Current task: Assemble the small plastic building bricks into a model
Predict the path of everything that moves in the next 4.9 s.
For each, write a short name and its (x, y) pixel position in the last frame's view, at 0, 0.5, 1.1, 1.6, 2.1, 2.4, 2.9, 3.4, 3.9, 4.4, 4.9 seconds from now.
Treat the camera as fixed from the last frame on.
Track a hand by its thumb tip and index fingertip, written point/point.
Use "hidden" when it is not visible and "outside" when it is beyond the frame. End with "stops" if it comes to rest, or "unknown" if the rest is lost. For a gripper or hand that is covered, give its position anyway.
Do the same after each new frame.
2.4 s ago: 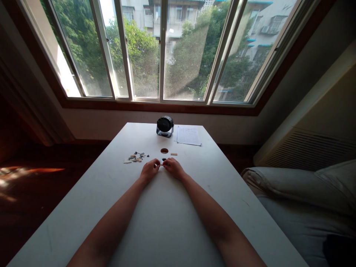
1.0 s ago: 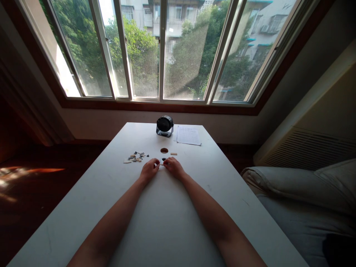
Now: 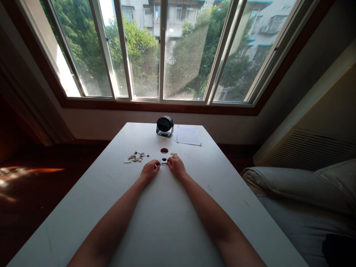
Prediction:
right hand: (169, 163)/(168, 162) (168, 163)/(168, 163) (167, 163)/(167, 164) (165, 166)/(163, 164) (164, 167)/(161, 165) (164, 167)/(162, 165) stops

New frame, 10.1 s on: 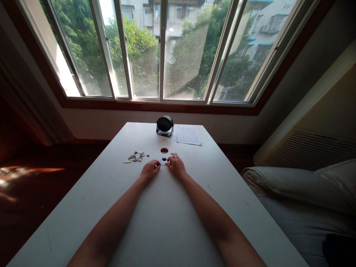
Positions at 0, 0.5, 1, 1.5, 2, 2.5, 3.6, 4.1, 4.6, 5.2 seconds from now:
long tan building plate: (166, 163) (166, 161) (162, 164) (161, 163) (161, 163) (161, 163) (174, 154) stops
left hand: (160, 166)/(161, 166) (160, 166)/(161, 165) (159, 166)/(161, 165) (160, 165)/(160, 165) (159, 164)/(160, 165) (159, 164)/(160, 165) (149, 158)/(152, 159) (152, 162)/(153, 162) stops
right hand: (168, 163)/(168, 162) (169, 163)/(169, 163) (164, 166)/(163, 165) (164, 164)/(164, 164) (165, 164)/(164, 164) (165, 164)/(164, 163) (178, 156)/(177, 155) (179, 157)/(178, 155) (176, 158)/(176, 157) (173, 160)/(173, 157)

